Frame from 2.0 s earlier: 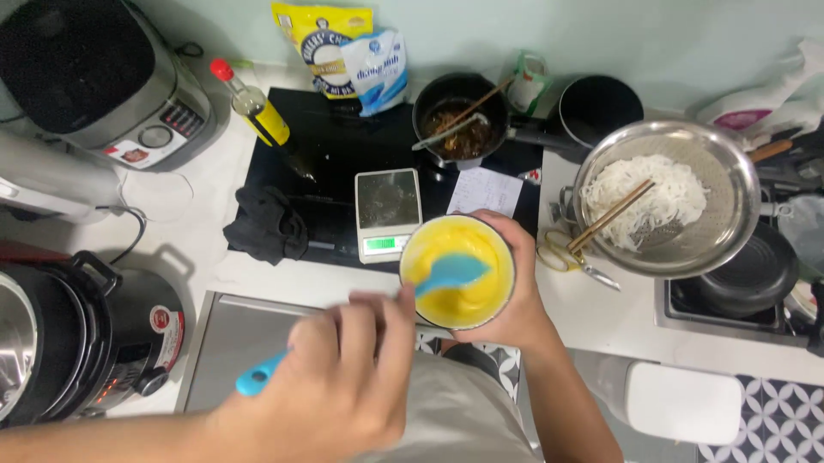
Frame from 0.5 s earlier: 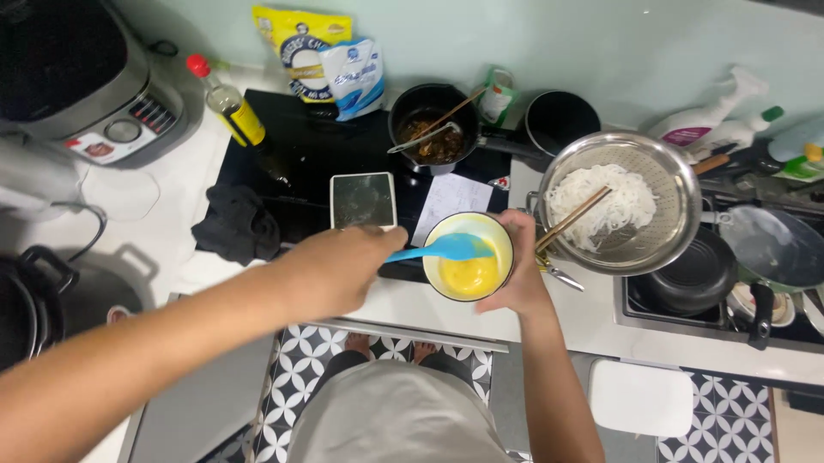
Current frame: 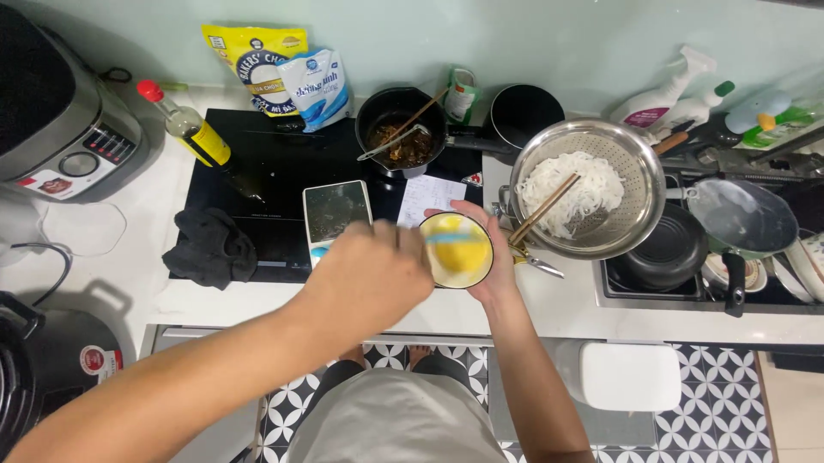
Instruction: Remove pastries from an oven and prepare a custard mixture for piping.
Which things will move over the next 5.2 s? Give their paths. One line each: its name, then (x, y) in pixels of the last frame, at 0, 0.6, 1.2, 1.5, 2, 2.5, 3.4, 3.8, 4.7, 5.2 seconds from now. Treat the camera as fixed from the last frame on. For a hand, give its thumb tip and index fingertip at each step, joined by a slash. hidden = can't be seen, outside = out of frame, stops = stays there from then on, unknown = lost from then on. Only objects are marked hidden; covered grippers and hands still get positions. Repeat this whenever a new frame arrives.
white ceramic bowl: (456, 251) (457, 243) (451, 240) (450, 241) (453, 238) (450, 241) (464, 220) (480, 215) (488, 223) (485, 227)
blue silicone spatula: (402, 244) (403, 240) (402, 240) (401, 247) (399, 254) (398, 251) (392, 257) (404, 244) (418, 201) (437, 284)
left hand: (389, 276)/(385, 267) (400, 254)/(397, 244) (398, 252)/(403, 238) (397, 257)/(395, 250) (377, 266)/(400, 246) (383, 263)/(399, 243) (379, 272)/(391, 252) (375, 271)/(400, 241) (408, 226)/(405, 207) (428, 289)/(445, 289)
right hand: (500, 213)/(457, 203) (472, 213)/(449, 206) (454, 226)/(442, 214) (457, 225)/(444, 214) (464, 222)/(449, 210) (457, 224)/(444, 213) (465, 198)/(459, 192) (510, 188)/(487, 180) (530, 190)/(488, 177) (512, 204)/(486, 189)

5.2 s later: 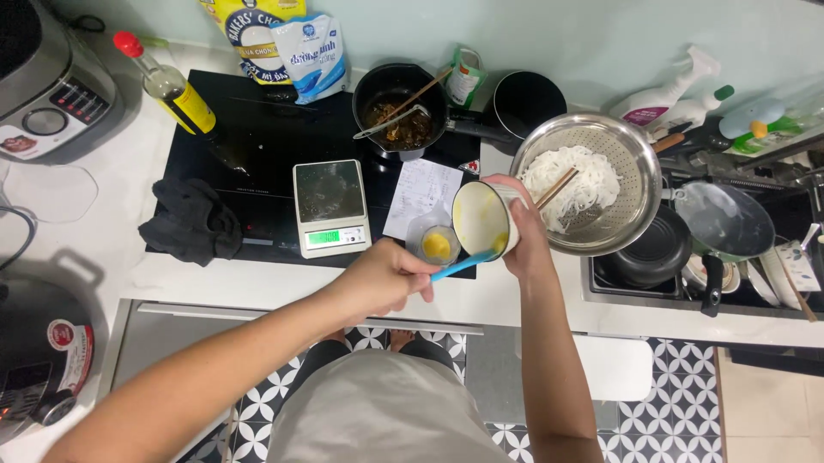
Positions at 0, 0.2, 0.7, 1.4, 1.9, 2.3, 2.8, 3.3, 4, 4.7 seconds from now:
white ceramic bowl: (487, 220) (500, 207) (489, 212) (530, 184) (542, 206) (506, 223) (508, 215) (520, 193) (506, 199) (493, 209)
blue silicone spatula: (435, 275) (432, 229) (394, 224) (398, 259) (408, 259) (458, 221) (468, 247) (424, 244) (431, 166) (446, 249)
left hand: (426, 280)/(443, 280) (407, 253)/(418, 231) (359, 262)/(389, 215) (377, 281)/(400, 253) (393, 276)/(404, 269) (467, 223)/(470, 196) (453, 272)/(447, 275) (382, 286)/(422, 241) (434, 190)/(455, 156) (408, 274)/(424, 267)
right hand: (517, 199)/(490, 181) (547, 185)/(505, 175) (516, 166)/(485, 178) (572, 171)/(532, 167) (599, 203)/(541, 179) (563, 200)/(499, 201) (558, 197)/(506, 199) (573, 212)/(529, 181) (548, 171)/(506, 171) (534, 176)/(490, 186)

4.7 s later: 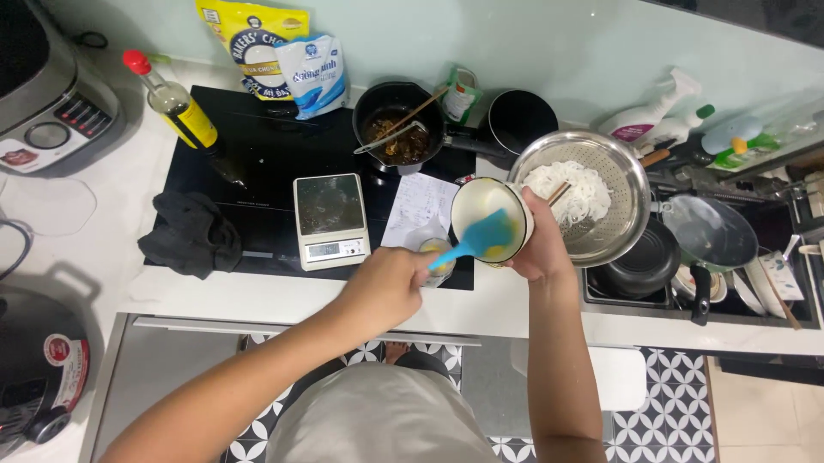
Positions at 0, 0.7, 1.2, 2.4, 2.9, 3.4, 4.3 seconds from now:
white ceramic bowl: (491, 220) (505, 197) (528, 182) (751, 276) (678, 233) (698, 228) (698, 228)
blue silicone spatula: (444, 258) (411, 240) (406, 257) (679, 273) (672, 232) stops
black cloth: (189, 234) (189, 234) (189, 234) (189, 234) (189, 234) (180, 219) (397, 290)
left hand: (411, 283)/(426, 276) (378, 280)/(408, 230) (379, 274)/(404, 251) (699, 279)/(699, 269) (662, 336)/(659, 328) (239, 234)/(212, 233) (388, 291)/(367, 276)
right hand: (532, 188)/(490, 198) (545, 163)/(504, 163) (570, 174)/(541, 159) (791, 287)/(770, 283) (695, 253)/(707, 247) (556, 340)/(554, 331) (433, 254)/(443, 223)

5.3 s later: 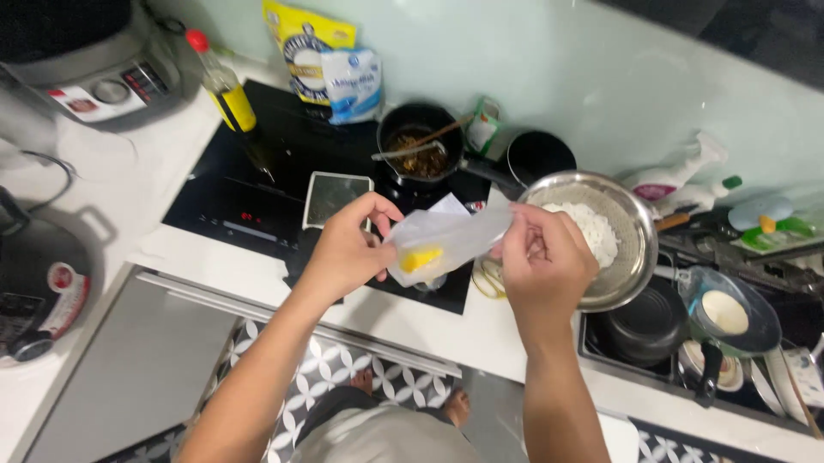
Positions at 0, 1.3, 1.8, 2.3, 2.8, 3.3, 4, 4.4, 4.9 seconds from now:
clear plastic piping bag: (444, 243) (4, 362) outside outside outside outside outside outside outside
right hand: (511, 220)/(509, 212) (60, 367)/(27, 379) outside outside outside outside outside outside outside

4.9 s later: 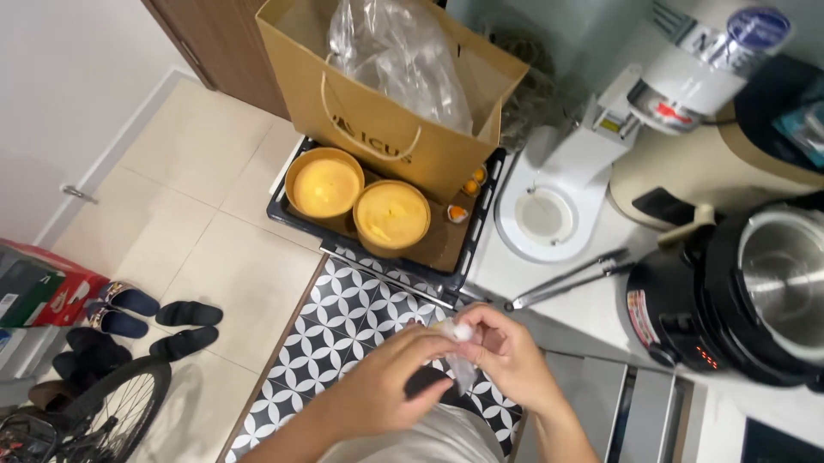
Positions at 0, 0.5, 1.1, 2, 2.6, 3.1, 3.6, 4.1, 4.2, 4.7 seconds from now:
clear plastic piping bag: (458, 350) (440, 270) (427, 279) (437, 259) (450, 270) (461, 275) (452, 239) (429, 238) stops
kraft paper bowl with cake: (391, 216) (391, 216) (391, 216) (391, 216) (391, 216) (391, 216) (392, 212) (393, 220) (399, 222) (405, 231)
left hand: (442, 378)/(449, 345) (439, 268)/(428, 250) (419, 279)/(411, 255) (413, 271)/(426, 245) (428, 278)/(434, 255) (462, 285)/(459, 273) (395, 248)/(389, 216) (369, 226)/(359, 232) (372, 226)/(363, 232) (363, 220)/(348, 203)
right hand: (455, 348)/(456, 331) (450, 274)/(443, 260) (433, 269)/(431, 269) (429, 259)/(443, 244) (451, 284)/(451, 255) (479, 256)/(471, 247) (472, 246)/(470, 246) (442, 260)/(443, 246) (441, 244)/(447, 234) (422, 214)/(437, 190)

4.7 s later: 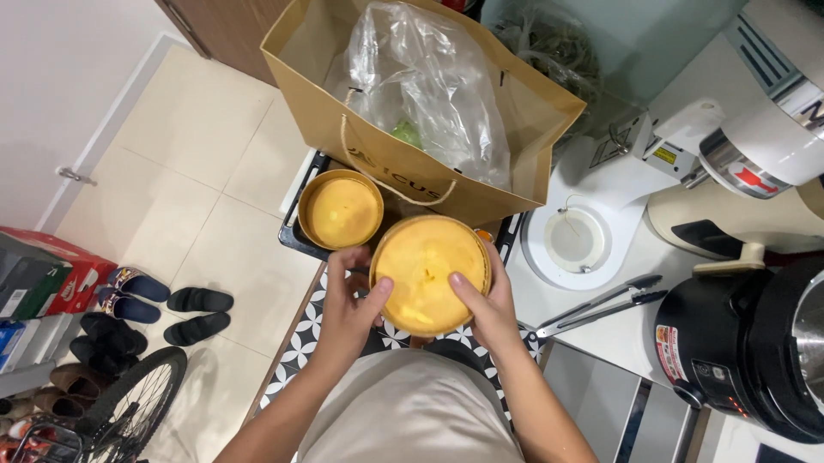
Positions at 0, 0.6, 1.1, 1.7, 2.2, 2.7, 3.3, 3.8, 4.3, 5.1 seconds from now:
kraft paper bowl with cake: (430, 274) (436, 283) (396, 234) (383, 257) (370, 254) (364, 272) hidden hidden hidden outside
kraft paper bowl with shallow cake: (341, 210) (341, 210) (324, 217) (386, 221) (373, 216) (371, 226) (437, 377) outside outside outside
left hand: (389, 284)/(371, 258) (354, 266)/(342, 239) (283, 228)/(286, 228) (337, 218)/(348, 205) (329, 207)/(334, 204) (325, 226)/(331, 222) (406, 355)/(421, 341) outside unknown
right hand: (454, 276)/(468, 238) (463, 282)/(463, 252) (416, 233)/(418, 223) (427, 215)/(419, 212) (416, 217)/(411, 209) (418, 229)/(417, 218) (493, 434)/(500, 410) outside outside outside

